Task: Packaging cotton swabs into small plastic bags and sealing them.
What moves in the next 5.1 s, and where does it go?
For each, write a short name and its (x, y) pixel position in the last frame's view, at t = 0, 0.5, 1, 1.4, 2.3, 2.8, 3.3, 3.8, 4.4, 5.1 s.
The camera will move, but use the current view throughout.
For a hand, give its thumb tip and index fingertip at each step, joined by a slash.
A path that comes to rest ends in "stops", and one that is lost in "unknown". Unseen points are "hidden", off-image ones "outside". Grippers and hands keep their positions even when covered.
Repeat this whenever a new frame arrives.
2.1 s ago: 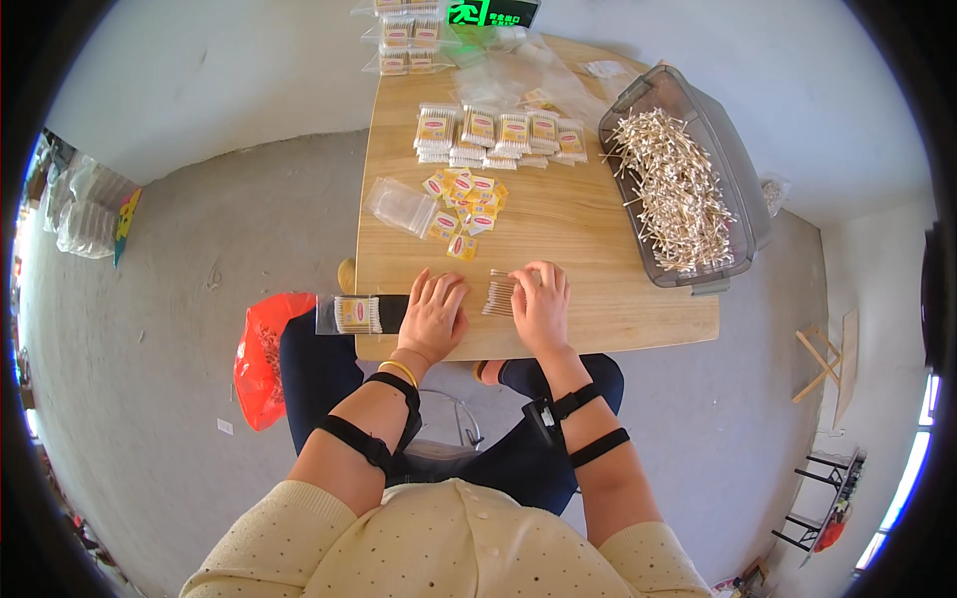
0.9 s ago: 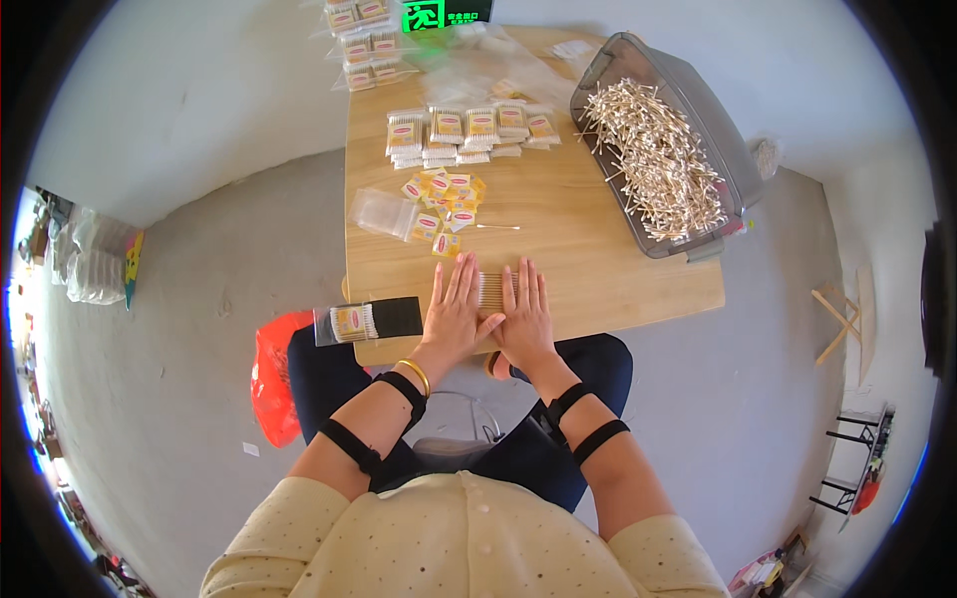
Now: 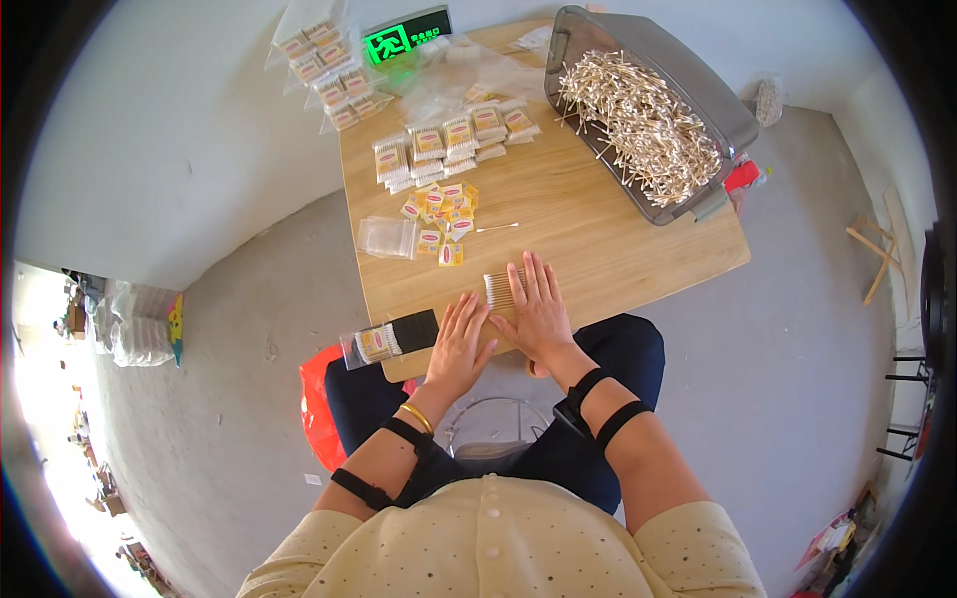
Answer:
bunch of cotton swabs: hidden hidden (501, 290) (500, 290) (500, 290) (476, 301) (453, 313) (431, 324) (395, 337) hidden
small labeled plastic swab bag: (369, 345) (369, 345) (369, 345) (369, 345) (369, 345) (369, 345) (369, 345) (383, 338) (389, 339) (396, 337)
left hand: (494, 342)/(485, 303) (495, 336)/(483, 300) (496, 334)/(483, 300) (496, 331)/(482, 294) (497, 319)/(483, 284) (497, 315)/(485, 279) (444, 314)/(425, 282) (354, 317)/(367, 330) (357, 318)/(378, 321) (363, 319)/(375, 329)

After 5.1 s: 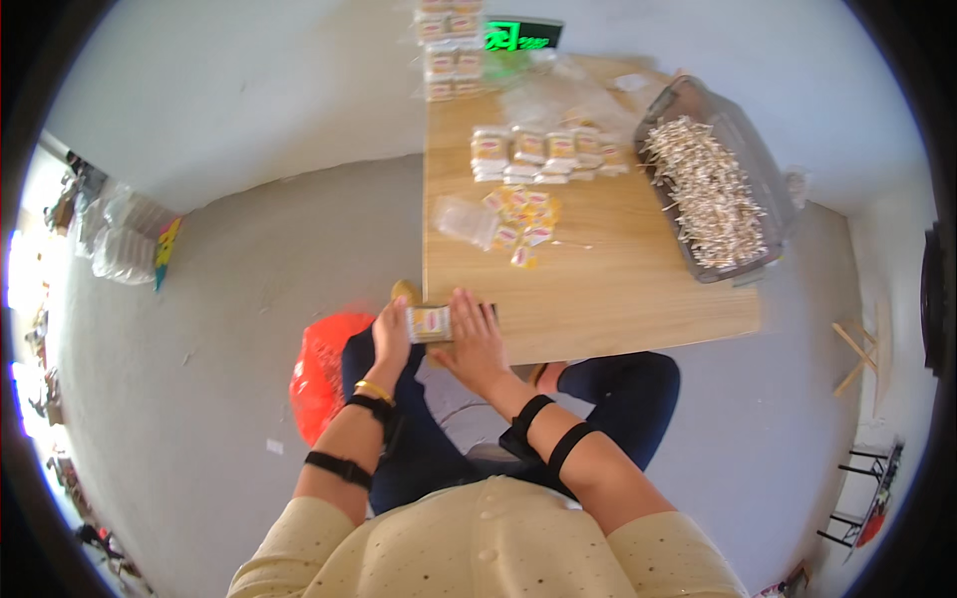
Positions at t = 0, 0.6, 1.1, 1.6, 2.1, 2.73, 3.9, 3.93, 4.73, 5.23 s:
single cotton swab: (573, 245) (563, 275) (576, 289) (576, 289) (576, 289) hidden hidden hidden hidden hidden
bunch of cotton swabs: hidden hidden (708, 230) (618, 247) (564, 241) (569, 264) (569, 292) stops
left hand: (400, 296)/(404, 309) (542, 328)/(541, 292) (564, 327)/(569, 286) unknown
right hand: (434, 351)/(455, 298) (570, 278)/(575, 272) (695, 243)/(695, 233) (624, 247)/(624, 245) (590, 254)/(578, 217) (589, 254)/(590, 249) (580, 275)/(580, 271) (579, 278)/(579, 274) (589, 301)/(588, 284) (607, 315)/(612, 310)

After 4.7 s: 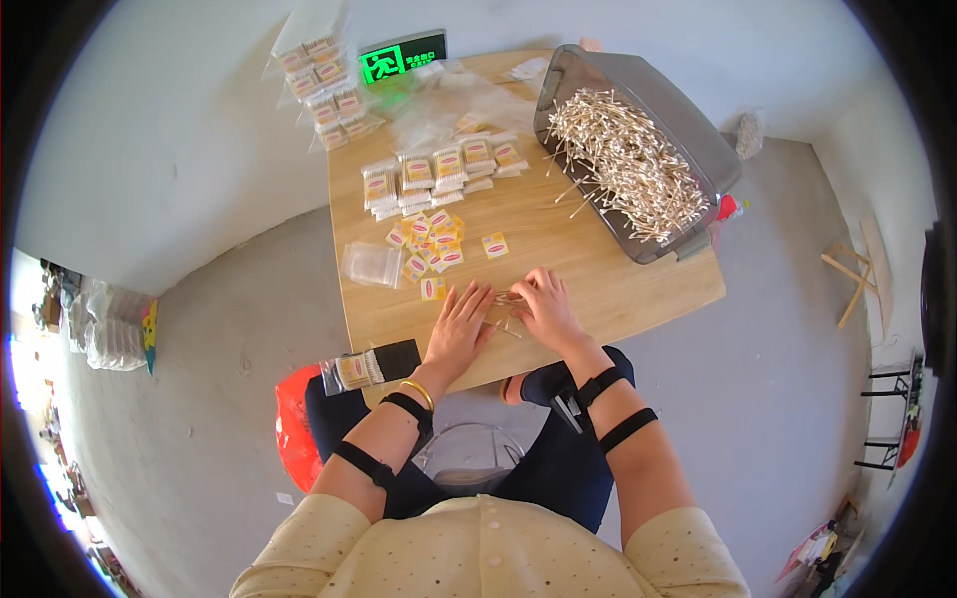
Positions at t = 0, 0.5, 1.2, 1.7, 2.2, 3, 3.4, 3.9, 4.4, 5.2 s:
bunch of cotton swabs: (502, 311) (503, 311) (495, 316) (499, 319) (489, 315) (491, 322) (487, 302) stops
left hand: (492, 328)/(492, 290) (487, 326)/(487, 298) (480, 313)/(480, 306) (498, 345)/(489, 299) (486, 340)/(475, 293) (503, 367)/(481, 316) (503, 336)/(470, 283) (500, 349)/(476, 296) (502, 358)/(478, 301) (496, 333)/(482, 277)
right hand: (522, 310)/(515, 294) (545, 321)/(549, 315) (517, 334)/(521, 330) (508, 333)/(514, 288) (495, 319)/(505, 280) (516, 325)/(525, 287) stops

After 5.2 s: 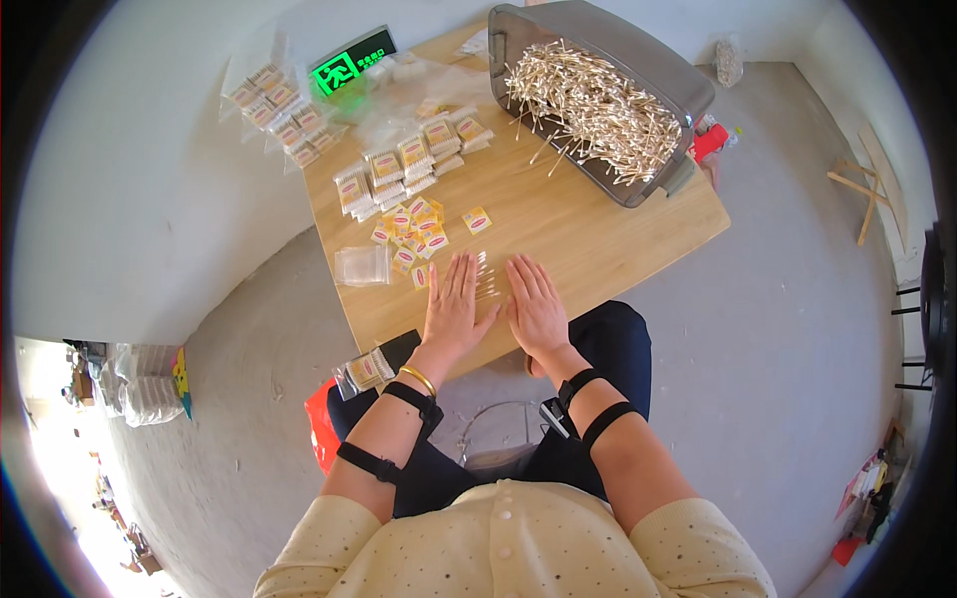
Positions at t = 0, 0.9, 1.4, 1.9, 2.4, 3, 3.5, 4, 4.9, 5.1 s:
bunch of cotton swabs: (481, 277) (467, 292) (469, 290) (470, 289) (473, 288) (477, 285) (477, 286) stops
left hand: (498, 308)/(472, 256) (483, 317)/(442, 279) (483, 324)/(446, 283) (477, 322)/(440, 281) (484, 325)/(463, 283) (472, 326)/(446, 284) stops
right hand: (512, 297)/(512, 262) (472, 315)/(477, 266) (481, 305)/(473, 285) (488, 298)/(486, 294) (486, 287)/(486, 285) (505, 316)/(488, 300) (495, 311)/(483, 297) (491, 301)/(480, 287) (487, 286)/(476, 276) (488, 284)/(478, 275)

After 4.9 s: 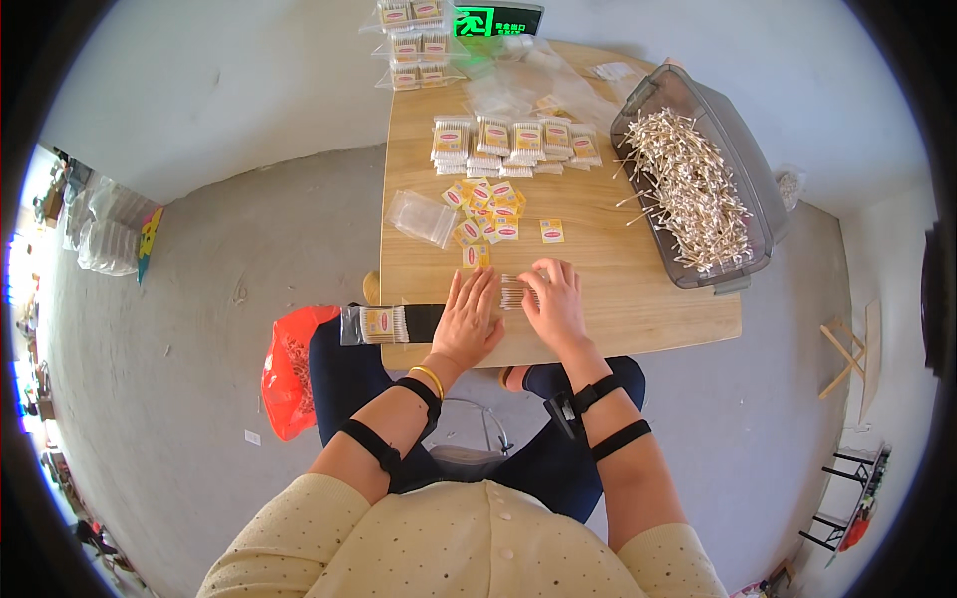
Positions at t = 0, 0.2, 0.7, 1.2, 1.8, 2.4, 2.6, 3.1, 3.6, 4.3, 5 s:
a few cotton swabs: hidden hidden (631, 205) (612, 209) (514, 270) hidden hidden hidden hidden hidden hidden
right hand: (529, 293)/(523, 280) (530, 292)/(525, 280) (637, 228)/(633, 203) (614, 211)/(615, 212) (521, 275)/(520, 267) (534, 293)/(530, 274) (532, 304)/(544, 266) (500, 323)/(520, 276) (508, 325)/(529, 277) (508, 340)/(505, 308) (510, 330)/(510, 303)

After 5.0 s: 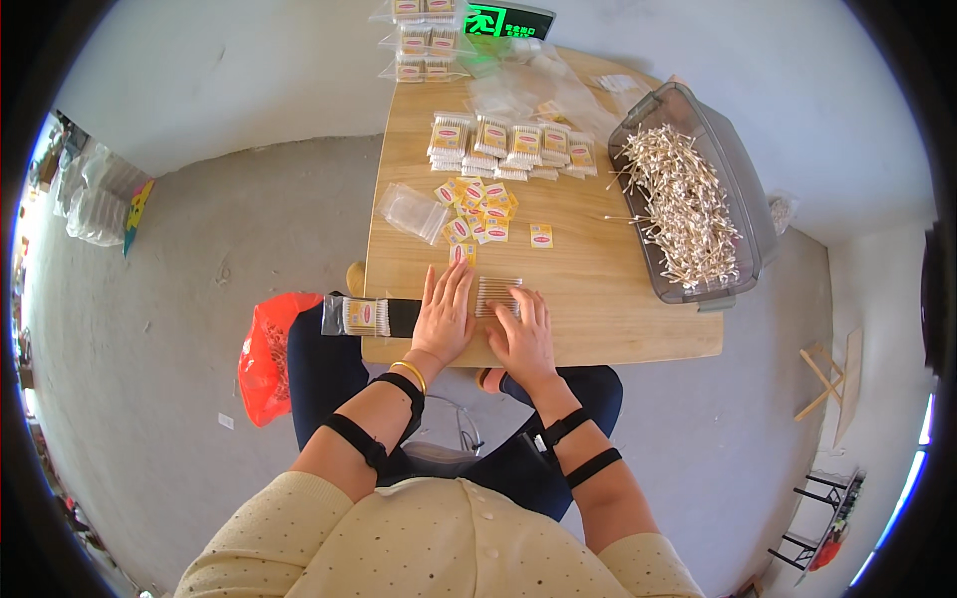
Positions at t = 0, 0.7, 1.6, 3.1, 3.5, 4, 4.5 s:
single cotton swab: hidden hidden hidden hidden hidden (457, 347) (408, 417)
left hand: (467, 313)/(469, 267) (467, 313)/(470, 269) (466, 314)/(471, 270) (471, 313)/(472, 268) (471, 307)/(473, 271) (450, 351)/(439, 346) (395, 421)/(385, 421)
right hand: (493, 331)/(495, 305) (495, 319)/(499, 295) (499, 302)/(501, 281) (502, 288)/(501, 284) (503, 285)/(503, 281) (473, 349)/(473, 346) (431, 422)/(432, 419)

